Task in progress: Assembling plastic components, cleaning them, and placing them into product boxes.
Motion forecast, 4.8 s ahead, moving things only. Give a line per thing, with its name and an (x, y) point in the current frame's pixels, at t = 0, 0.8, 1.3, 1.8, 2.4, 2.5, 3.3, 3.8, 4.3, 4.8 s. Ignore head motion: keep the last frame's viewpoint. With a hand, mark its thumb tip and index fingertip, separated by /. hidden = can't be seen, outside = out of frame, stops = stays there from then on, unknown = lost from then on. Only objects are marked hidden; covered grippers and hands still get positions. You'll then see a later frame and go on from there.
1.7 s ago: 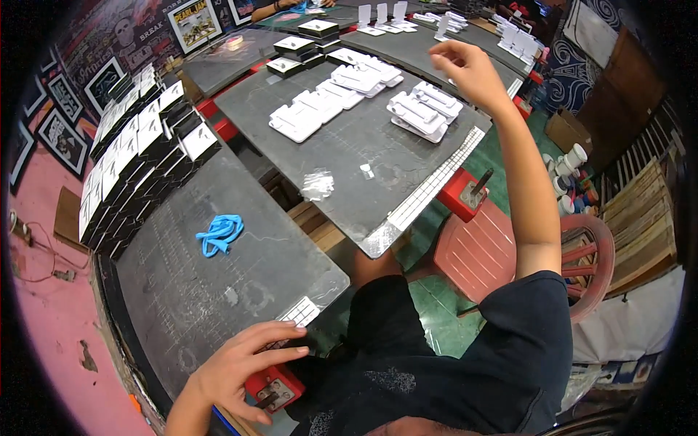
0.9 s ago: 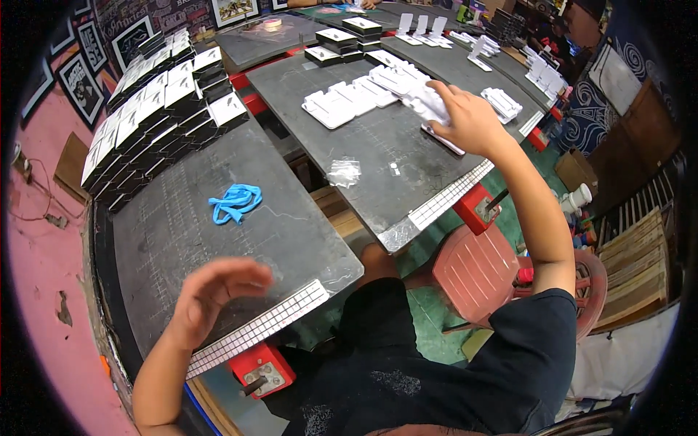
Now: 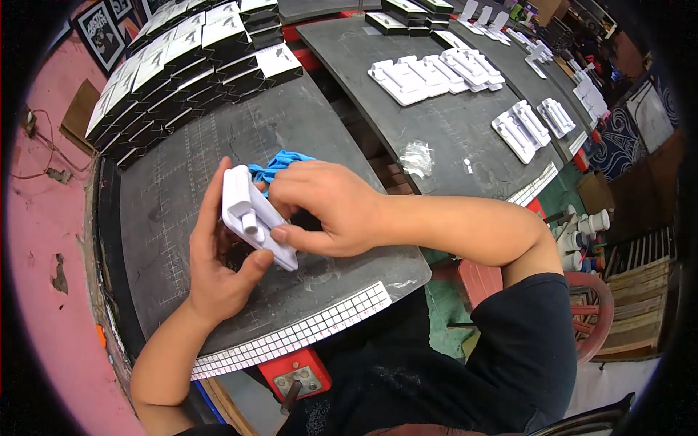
white folding phone stand: (254, 218) (264, 223) (260, 219) (273, 231) (288, 272) (292, 287) (273, 272) (254, 268) (259, 266) (263, 261)
blue cloth: (279, 167) (279, 167) (279, 167) (279, 167) (279, 167) (279, 167) (269, 186) (276, 263) (285, 266) hidden
left hand: (275, 254)/(223, 163) (239, 212)/(264, 193) (230, 227)/(287, 212) (232, 252)/(298, 223) (286, 319)/(299, 230) (289, 320)/(293, 240) (279, 308)/(255, 253) (264, 298)/(255, 242) stops
right hand: (277, 238)/(286, 213) (289, 248)/(290, 200) (310, 184)/(282, 164) (309, 167)/(296, 160) (303, 255)/(265, 224) (305, 285)/(263, 261) (287, 188)/(265, 185) (304, 258)/(278, 254) (310, 268)/(287, 262) (308, 257)/(283, 257)

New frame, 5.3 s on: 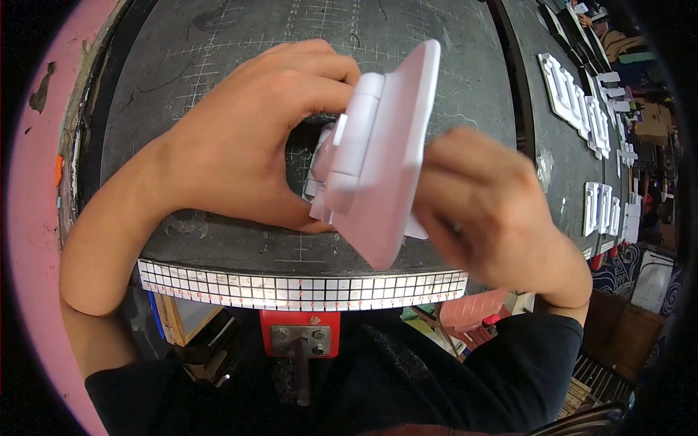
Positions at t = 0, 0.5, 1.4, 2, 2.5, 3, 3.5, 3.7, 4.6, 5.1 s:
white folding phone stand: (365, 167) (371, 167) (361, 161) (358, 154) (356, 155) (350, 161) (356, 158) (351, 157) (338, 193) (327, 194)
blue cloth: hidden hidden hidden hidden hidden hidden (388, 200) (383, 196) (444, 77) (444, 77)
left hand: (320, 214)/(371, 136) (321, 210)/(369, 135) (320, 207)/(370, 133) (321, 214)/(365, 136) (307, 219)/(371, 130) (299, 223)/(394, 113) (306, 217)/(387, 114) (314, 219)/(385, 116) (305, 225)/(328, 152) (306, 213)/(318, 149)
right hand: (427, 206)/(417, 194) (428, 206)/(412, 190) (411, 187)/(371, 160) (391, 212)/(352, 191) (392, 202)/(375, 192) (386, 205)/(388, 201) (418, 193)/(413, 200) (421, 193)/(420, 199) (399, 227)/(391, 165) (398, 234)/(375, 175)

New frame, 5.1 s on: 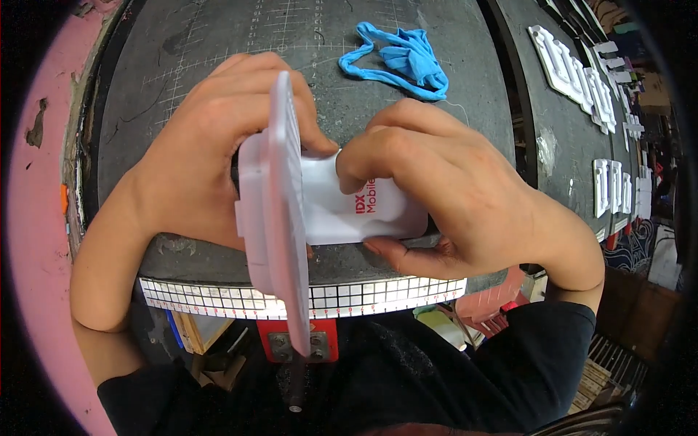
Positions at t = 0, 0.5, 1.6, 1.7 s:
white folding phone stand: (305, 202) (313, 202) (348, 197) (350, 197)
left hand: (292, 221)/(292, 157) (288, 224)/(290, 159) (283, 196)/(334, 115) (279, 191)/(333, 112)
right hand: (386, 236)/(345, 180) (386, 231)/(344, 168) (389, 187)/(358, 151) (390, 189)/(357, 152)

